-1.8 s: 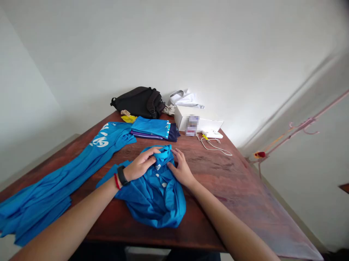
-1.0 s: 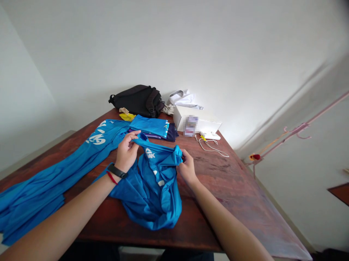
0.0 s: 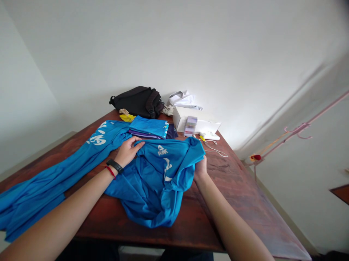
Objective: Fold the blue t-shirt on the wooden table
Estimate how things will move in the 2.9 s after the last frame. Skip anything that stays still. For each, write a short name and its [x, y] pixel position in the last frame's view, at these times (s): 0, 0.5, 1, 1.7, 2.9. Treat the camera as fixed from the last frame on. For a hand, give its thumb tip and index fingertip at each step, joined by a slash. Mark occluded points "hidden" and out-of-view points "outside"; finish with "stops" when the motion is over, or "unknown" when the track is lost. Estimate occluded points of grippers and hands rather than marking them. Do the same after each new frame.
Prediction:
blue short-sleeved PEAK t-shirt: [154, 181] [154, 182] [152, 187] [149, 196] [149, 191]

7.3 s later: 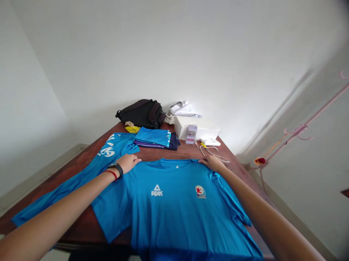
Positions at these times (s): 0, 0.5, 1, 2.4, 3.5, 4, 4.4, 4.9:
blue short-sleeved PEAK t-shirt: [183, 216] [177, 208] stops
left hand: [142, 159]/[134, 166] [151, 154]/[148, 155] [169, 171]/[169, 160] [177, 164]/[176, 157] stops
right hand: [199, 160]/[204, 163] [198, 158]/[198, 155] [183, 172]/[186, 162] [181, 162]/[183, 154] [178, 169]/[175, 159] stops

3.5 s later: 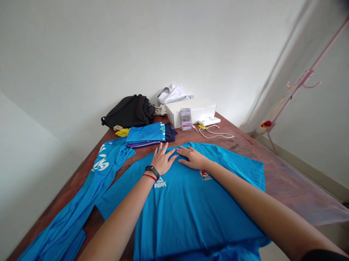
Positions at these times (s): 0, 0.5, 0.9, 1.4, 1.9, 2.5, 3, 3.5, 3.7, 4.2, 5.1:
left hand: [176, 156]/[175, 150] [176, 156]/[175, 150] [176, 156]/[175, 150] [176, 156]/[174, 149] [172, 155]/[168, 147] [161, 151]/[159, 145] [159, 153]/[161, 149] [162, 154]/[164, 151] [161, 154]/[164, 151] [159, 153]/[163, 150] [157, 152]/[162, 148]
right hand: [179, 162]/[174, 152] [178, 161]/[174, 151] [178, 160]/[174, 151] [178, 160]/[174, 151] [178, 160]/[176, 150] [184, 152]/[183, 146] stops

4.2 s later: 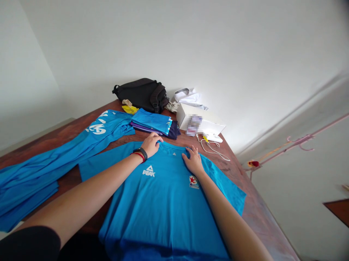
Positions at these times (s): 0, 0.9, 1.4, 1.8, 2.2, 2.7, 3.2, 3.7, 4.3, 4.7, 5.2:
right hand: [183, 154]/[186, 148] [191, 152]/[189, 150] [188, 153]/[187, 148] [190, 152]/[187, 151] [194, 150]/[192, 147] [194, 150]/[191, 147] [191, 151]/[190, 146] [193, 148]/[190, 148] [193, 149]/[191, 147] stops

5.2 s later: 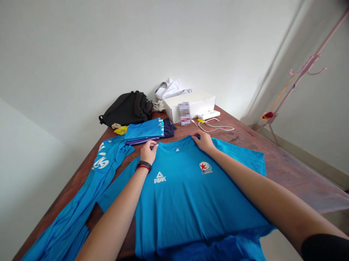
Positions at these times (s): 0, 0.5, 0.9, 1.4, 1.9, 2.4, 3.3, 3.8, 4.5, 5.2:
left hand: [157, 145]/[157, 145] [155, 145]/[157, 145] [155, 146]/[159, 144] [159, 147]/[159, 145] [165, 149]/[160, 139] [170, 152]/[174, 148] [172, 155]/[172, 146] [165, 150]/[160, 141] [163, 149]/[156, 144] [162, 149]/[155, 143]
right hand: [193, 137]/[192, 136] [194, 138]/[190, 136] [193, 140]/[189, 136] [191, 141]/[187, 137] [188, 142]/[187, 136] [188, 142]/[187, 136] unknown

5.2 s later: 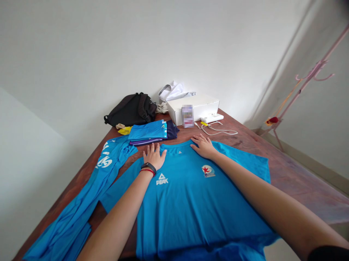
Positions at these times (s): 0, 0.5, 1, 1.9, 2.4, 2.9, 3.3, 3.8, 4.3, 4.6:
left hand: [165, 150]/[158, 144] [170, 154]/[166, 145] [171, 153]/[165, 144] [170, 153]/[163, 142] [170, 153]/[163, 142] unknown

